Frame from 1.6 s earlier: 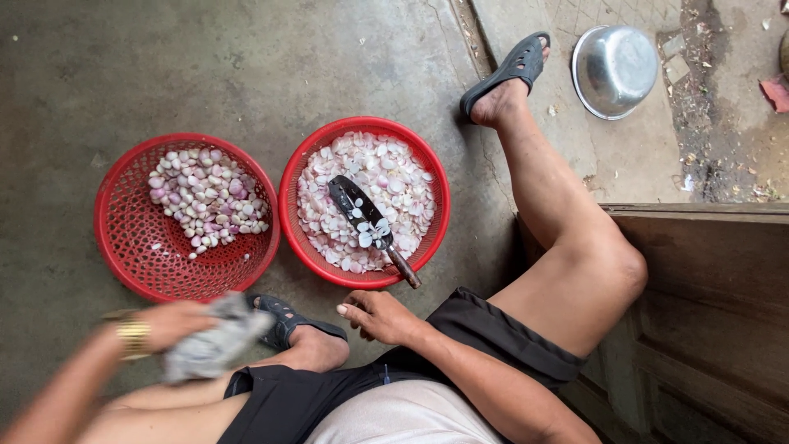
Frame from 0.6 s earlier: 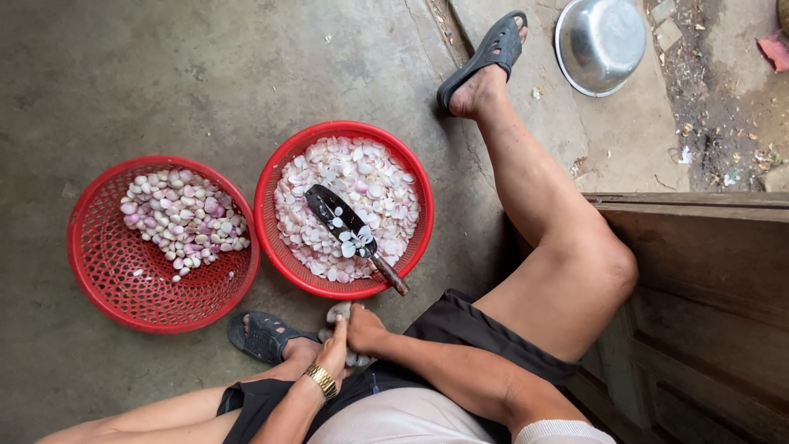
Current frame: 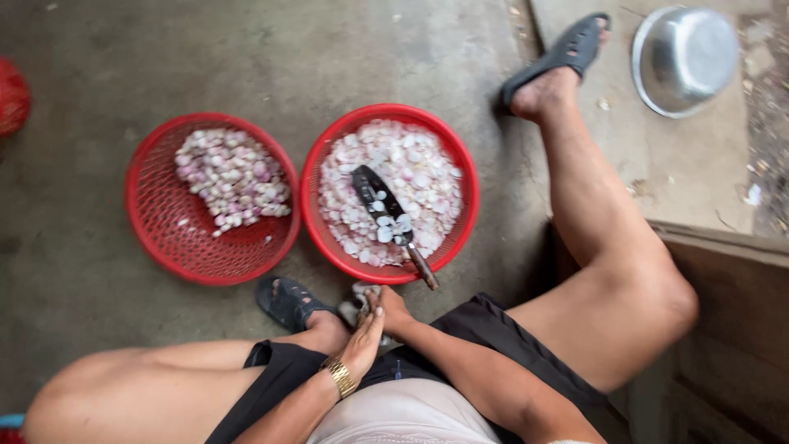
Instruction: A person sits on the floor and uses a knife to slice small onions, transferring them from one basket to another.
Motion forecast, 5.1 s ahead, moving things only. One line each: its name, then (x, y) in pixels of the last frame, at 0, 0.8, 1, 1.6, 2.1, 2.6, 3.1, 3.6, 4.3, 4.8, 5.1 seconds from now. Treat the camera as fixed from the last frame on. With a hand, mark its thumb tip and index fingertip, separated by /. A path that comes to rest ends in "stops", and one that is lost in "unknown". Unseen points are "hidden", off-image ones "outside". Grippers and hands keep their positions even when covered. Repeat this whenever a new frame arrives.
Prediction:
grey cloth rag: (361, 303) (381, 321) (382, 316) (215, 313) stops
small peeled shallot: hidden hidden hidden hidden hidden hidden (338, 212) (370, 222) (352, 210) (379, 223) (360, 218)
left hand: (377, 310)/(379, 302) (392, 352)/(380, 329) (380, 344)/(368, 314) (278, 285)/(276, 289) (279, 199)/(280, 194) (275, 200)/(271, 195) (319, 198)/(338, 201) (360, 206)/(369, 212) (355, 197)/(359, 199) (375, 208)/(383, 225) (360, 200)/(359, 213)
right hand: (366, 298)/(377, 301) (369, 302)/(377, 309) (364, 293)/(369, 304) (392, 270)/(392, 264) (413, 269)/(429, 266) (406, 262)/(409, 281) (400, 260)/(417, 266) (405, 253)/(422, 259) (402, 261)/(417, 265) (411, 250)/(426, 257) (410, 266)/(425, 271)

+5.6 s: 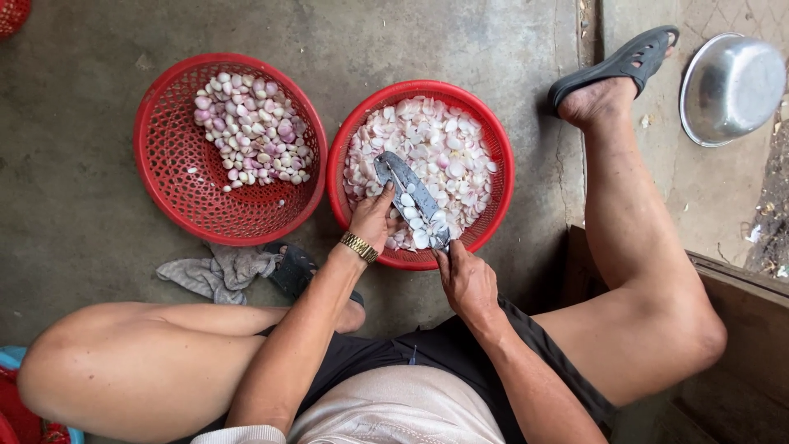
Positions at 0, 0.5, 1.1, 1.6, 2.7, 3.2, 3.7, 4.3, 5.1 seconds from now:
small peeled shallot: (392, 197) (402, 205) (397, 198) (398, 197) (411, 213) (442, 223) hidden hidden hidden
left hand: (393, 182)/(395, 203) (401, 186)/(401, 200) (394, 175)/(398, 197) (396, 178)/(404, 195) (403, 197)/(420, 205) (433, 216)/(450, 216) (413, 236)/(410, 220) (334, 163)/(332, 166) (295, 144)/(286, 144)
right hand: (437, 253)/(451, 258) (434, 247)/(448, 255) (435, 249)/(450, 253) (434, 248)/(448, 247) (440, 228)/(449, 209) (459, 222)/(457, 219) (772, 128)/outside (682, 57)/(622, 60) (432, 265)/(443, 251)

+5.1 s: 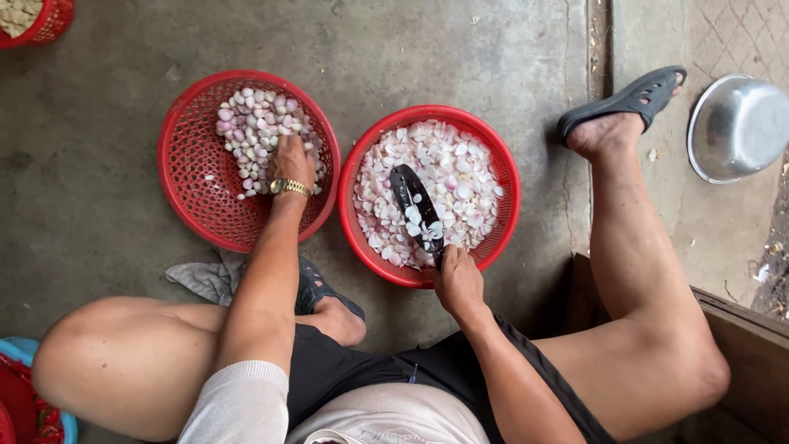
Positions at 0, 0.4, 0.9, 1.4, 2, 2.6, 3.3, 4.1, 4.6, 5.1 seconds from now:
small peeled shallot: hidden hidden (344, 178) (378, 209) (406, 219) (403, 223) (397, 213) (399, 215) (414, 215) (392, 210)
left hand: (308, 151)/(299, 151) (317, 161)/(311, 152) (339, 173)/(342, 174) (382, 201)/(384, 192) (395, 210)/(401, 202) (399, 212)/(405, 210) (401, 196)/(400, 213) (400, 194)/(398, 205) (402, 202)/(407, 206) (394, 196)/(395, 220)
right hand: (434, 273)/(446, 259) (435, 267)/(436, 281) (438, 265)/(434, 282) (429, 265)/(445, 268) (434, 256)/(447, 264) (433, 258)/(446, 268) (436, 267)/(449, 273) (437, 269)/(452, 276) (437, 256)/(453, 267) (437, 260)/(454, 266)

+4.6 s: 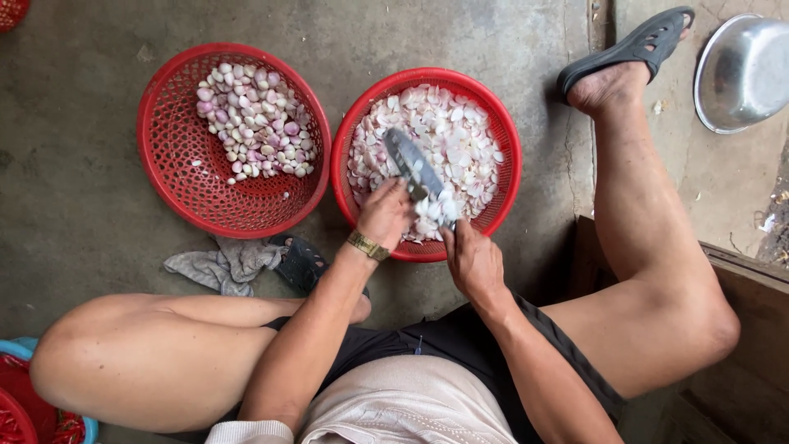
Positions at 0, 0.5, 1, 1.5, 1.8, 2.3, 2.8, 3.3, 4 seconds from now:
wide-bladed slicing knife: (427, 185) (420, 193) (434, 181) (432, 184) (424, 186) (420, 183) (420, 179) (411, 205) (424, 188)
small peeled shallot: (415, 192) (392, 188) hidden hidden hidden hidden hidden hidden hidden
small peeled shallot: hidden hidden hidden hidden hidden (373, 167) (407, 192) (382, 184) (406, 191)
left hand: (402, 179)/(408, 183) (393, 173)/(396, 199) (310, 139)/(305, 131) (307, 144)/(297, 134) (304, 147)/(297, 146) (358, 164)/(366, 163) (396, 190)/(403, 183) (388, 180)/(392, 171) (400, 173)/(408, 183)

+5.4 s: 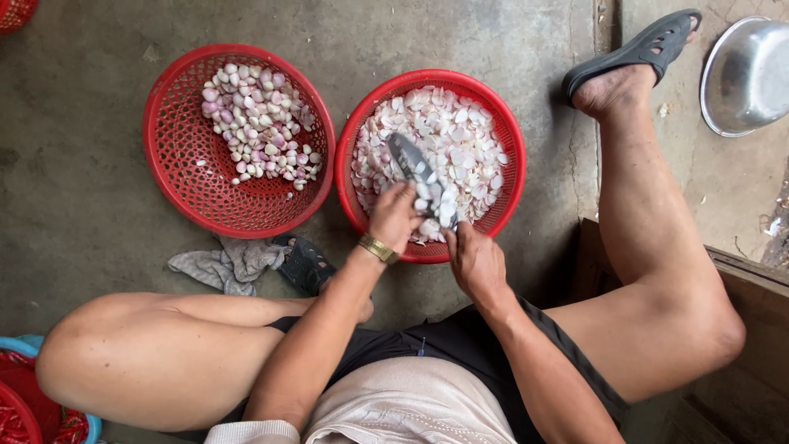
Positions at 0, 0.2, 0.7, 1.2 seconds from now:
left hand: (413, 178)/(417, 189) (402, 177)/(405, 173) (417, 191)/(420, 194) (441, 183)/(421, 158)
right hand: (444, 232)/(460, 243) (442, 247)/(459, 255) (450, 227)/(466, 228) (451, 228)/(460, 208)

